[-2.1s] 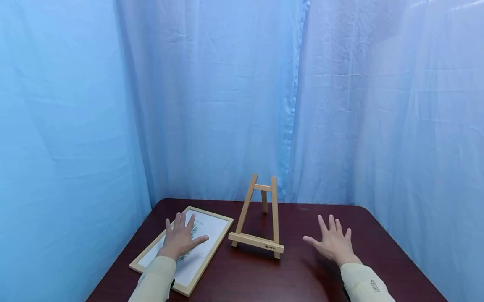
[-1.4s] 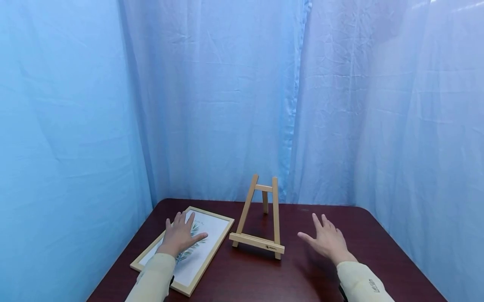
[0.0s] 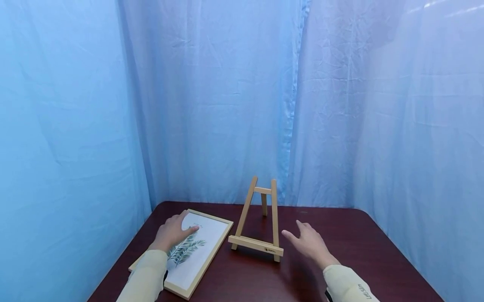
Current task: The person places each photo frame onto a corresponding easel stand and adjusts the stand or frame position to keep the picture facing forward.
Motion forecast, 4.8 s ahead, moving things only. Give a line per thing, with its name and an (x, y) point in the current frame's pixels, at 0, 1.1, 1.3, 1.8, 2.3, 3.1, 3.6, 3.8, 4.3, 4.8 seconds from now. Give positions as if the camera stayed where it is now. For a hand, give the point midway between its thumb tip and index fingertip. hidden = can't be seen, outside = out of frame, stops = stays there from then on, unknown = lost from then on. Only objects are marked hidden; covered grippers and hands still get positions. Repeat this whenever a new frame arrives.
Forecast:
left hand: (196, 218) (185, 217) (183, 217) (177, 219) (173, 222) (168, 229) (162, 234) (161, 236) (159, 238) (158, 240)
right hand: (294, 225) (281, 227) (278, 227) (268, 229) (256, 234) (235, 244) (224, 252) (221, 255) (215, 262) (211, 267)

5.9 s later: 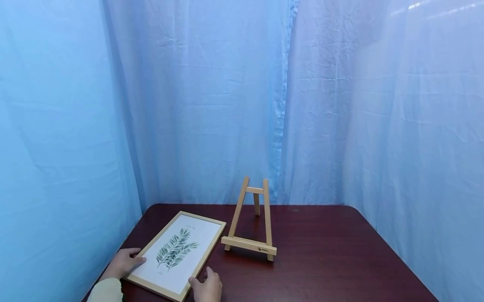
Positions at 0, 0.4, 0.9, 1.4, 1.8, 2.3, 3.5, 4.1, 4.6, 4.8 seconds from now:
wooden photo frame with leaf print: (175, 251) (175, 251) (175, 251) (176, 250) (176, 251) (177, 250) (178, 247) (180, 243) (178, 234) (179, 230)
left hand: (147, 254) (148, 255) (147, 255) (147, 256) (146, 257) (147, 257) (150, 254) (152, 250) (152, 243) (152, 238)
right hand: (204, 271) (203, 271) (199, 272) (194, 280) (195, 278) (204, 272) (208, 268) (209, 261) (210, 252) (211, 248)

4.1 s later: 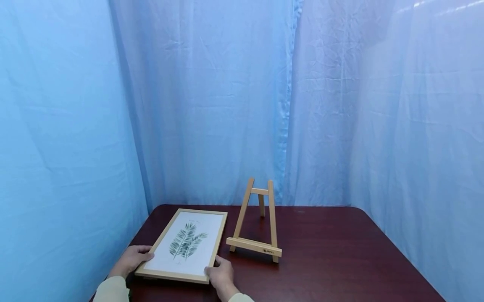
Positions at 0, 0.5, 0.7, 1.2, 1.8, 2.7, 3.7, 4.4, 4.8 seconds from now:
wooden photo frame with leaf print: (185, 243) (184, 235) (185, 230) (185, 221) (186, 213) (190, 200) (199, 187) (206, 181) (212, 180)
left hand: (158, 250) (158, 243) (158, 239) (158, 232) (158, 229) (163, 221) (170, 209) (176, 205) (183, 203)
right hand: (215, 261) (215, 253) (216, 249) (218, 242) (220, 235) (227, 222) (238, 213) (245, 209) (251, 207)

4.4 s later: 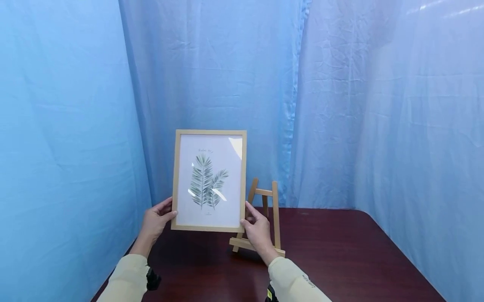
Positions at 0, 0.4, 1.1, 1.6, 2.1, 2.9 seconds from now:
wooden photo frame with leaf print: (209, 180) (216, 179) (223, 178) (230, 180) (238, 182) hidden
left hand: (180, 203) (187, 201) (193, 199) (200, 199) (207, 199) unknown
right hand: (247, 209) (253, 207) (259, 207) (265, 209) (272, 212) unknown

